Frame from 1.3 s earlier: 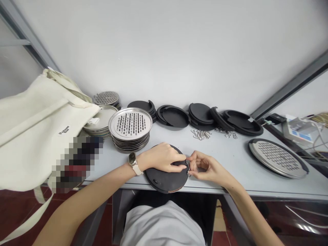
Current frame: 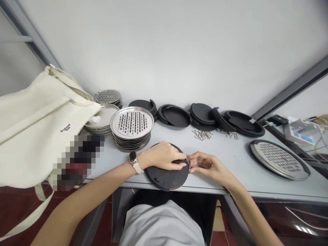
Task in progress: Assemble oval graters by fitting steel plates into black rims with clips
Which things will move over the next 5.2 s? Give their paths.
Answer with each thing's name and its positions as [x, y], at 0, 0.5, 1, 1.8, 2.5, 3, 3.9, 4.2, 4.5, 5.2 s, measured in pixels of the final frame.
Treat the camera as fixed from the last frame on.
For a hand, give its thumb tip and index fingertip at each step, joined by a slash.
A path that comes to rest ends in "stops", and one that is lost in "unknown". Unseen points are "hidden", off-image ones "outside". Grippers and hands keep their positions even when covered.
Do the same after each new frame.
small metal wire clip: [189, 165] [189, 165] [188, 166] [189, 166] [188, 165] [190, 165] [189, 159] [189, 158] [188, 156] [185, 155]
right hand: [191, 171]/[187, 160] [190, 170]/[187, 160] [191, 170]/[188, 162] [191, 171]/[190, 166] [190, 169]/[189, 165] [192, 173]/[190, 166] [192, 158]/[186, 152] [191, 157]/[190, 162] [192, 157]/[191, 161] [186, 153]/[187, 157]

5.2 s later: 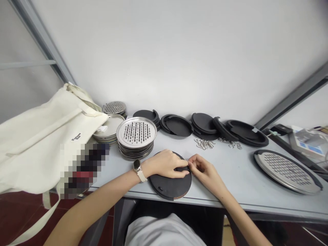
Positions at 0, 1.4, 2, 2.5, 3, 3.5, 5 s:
right hand: [189, 162]/[190, 167] [189, 165]/[191, 168] [189, 165]/[190, 169] [191, 170]/[187, 167] [192, 170]/[187, 165] [193, 175]/[186, 166] [193, 174]/[187, 164]

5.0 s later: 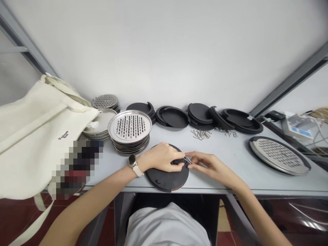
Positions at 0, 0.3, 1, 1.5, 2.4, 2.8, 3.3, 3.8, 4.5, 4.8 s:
right hand: [190, 165]/[183, 156] [192, 166]/[188, 167] [191, 168]/[185, 158] [191, 168]/[186, 163] [192, 168]/[187, 164] [191, 168]/[187, 158] stops

